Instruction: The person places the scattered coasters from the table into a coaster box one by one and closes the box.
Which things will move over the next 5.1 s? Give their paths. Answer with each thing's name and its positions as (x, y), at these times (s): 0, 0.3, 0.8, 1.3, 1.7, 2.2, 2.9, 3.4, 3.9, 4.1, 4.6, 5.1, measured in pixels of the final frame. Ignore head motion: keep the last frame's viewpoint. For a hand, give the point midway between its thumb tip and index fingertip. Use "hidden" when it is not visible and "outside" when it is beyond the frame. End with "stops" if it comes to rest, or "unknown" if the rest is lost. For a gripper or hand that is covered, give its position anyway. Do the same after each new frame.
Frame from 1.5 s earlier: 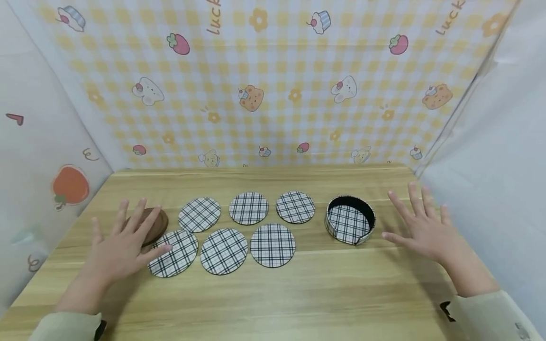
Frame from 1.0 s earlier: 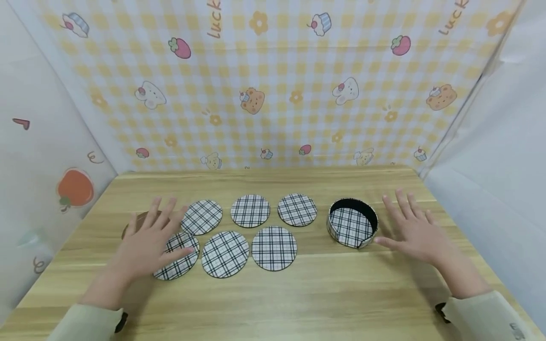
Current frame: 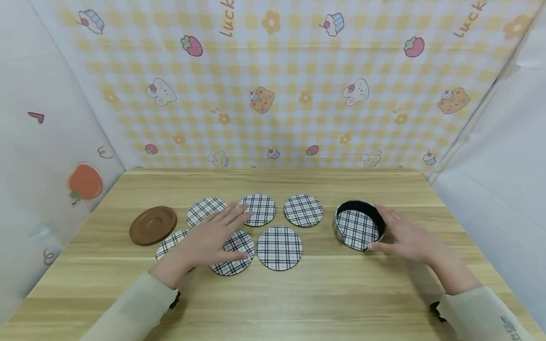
round black-and-white plaid coaster: (280, 248) (280, 248) (280, 248) (280, 248) (283, 249) (282, 249) (291, 247) (306, 240) (326, 234) (333, 231) (349, 224) (358, 221)
left hand: (246, 234) (260, 238) (276, 243) (283, 250) (283, 250) (282, 251) (290, 249) (306, 242) (326, 236) (332, 234) (348, 228) (358, 224)

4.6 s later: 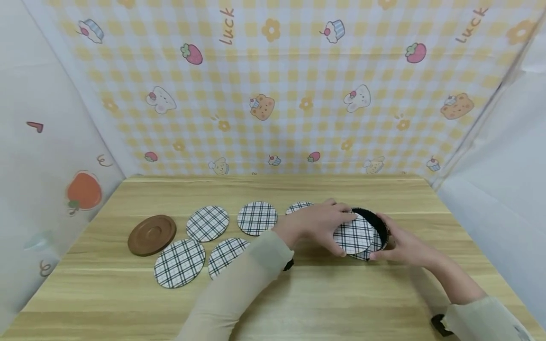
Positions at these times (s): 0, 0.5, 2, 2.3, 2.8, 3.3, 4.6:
round black-and-white plaid coaster: (352, 233) (361, 229) (361, 236) stops
round black-and-white plaid coaster: (299, 207) (299, 207) (299, 207) (299, 207) (299, 207) (310, 221) (302, 220)
left hand: (351, 236) (361, 232) (362, 228) (350, 221) (322, 216) (313, 222) (311, 225)

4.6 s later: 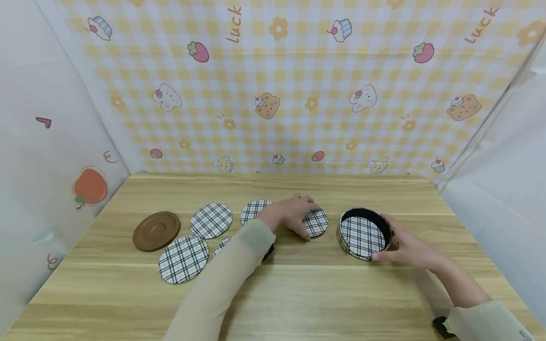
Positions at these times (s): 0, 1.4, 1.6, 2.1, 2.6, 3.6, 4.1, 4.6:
round black-and-white plaid coaster: (310, 221) (332, 222) (337, 224) (352, 226) (365, 228) (367, 233) stops
left hand: (314, 224) (333, 224) (338, 226) (352, 229) (367, 233) (372, 239) stops

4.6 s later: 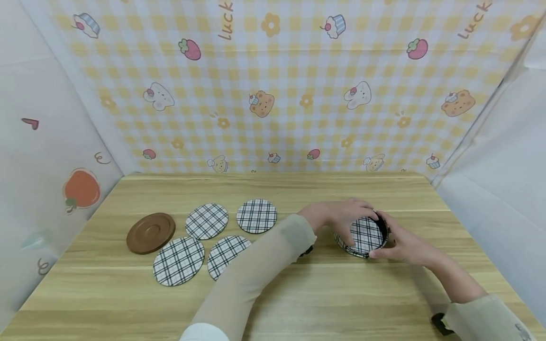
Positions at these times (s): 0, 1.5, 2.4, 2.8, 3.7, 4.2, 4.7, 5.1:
round black-and-white plaid coaster: (229, 258) (229, 258) (229, 258) (230, 263) (236, 263) (236, 261) (242, 262) (248, 261)
left hand: (366, 234) (260, 222) (228, 257) (229, 262) (231, 262) (230, 262) (234, 262) (240, 261)

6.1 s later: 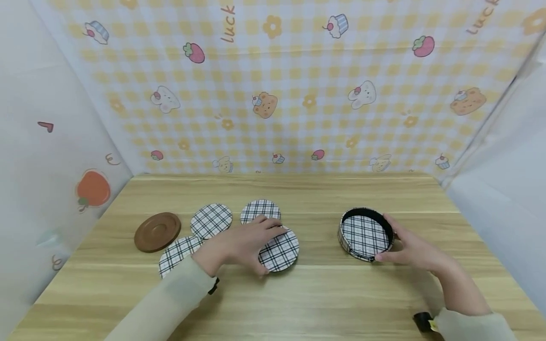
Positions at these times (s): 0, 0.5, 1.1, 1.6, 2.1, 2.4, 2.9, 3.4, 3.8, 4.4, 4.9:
round black-and-white plaid coaster: (276, 249) (303, 240) (332, 233) (353, 231) (366, 230) (371, 231) (372, 231) (371, 231) (368, 233) stops
left hand: (275, 252) (302, 242) (331, 236) (350, 234) (363, 232) (369, 233) (372, 234) (372, 234) (370, 234) (354, 227) (329, 216)

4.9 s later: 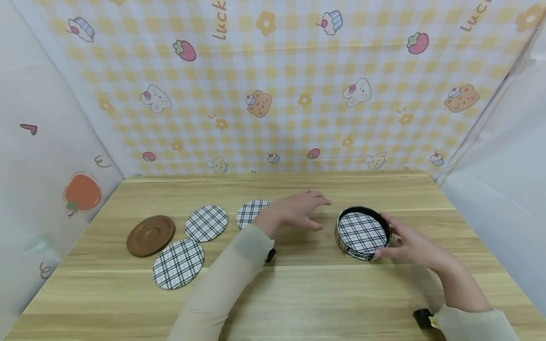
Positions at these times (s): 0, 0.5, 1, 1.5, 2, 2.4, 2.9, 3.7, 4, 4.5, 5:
round black-and-white plaid coaster: (253, 214) (253, 214) (253, 214) (253, 214) (259, 218) (259, 219) (259, 220) (260, 222) (263, 223) (271, 225) (283, 226)
left hand: (326, 216) (299, 211) (276, 211) (262, 218) (257, 219) unknown

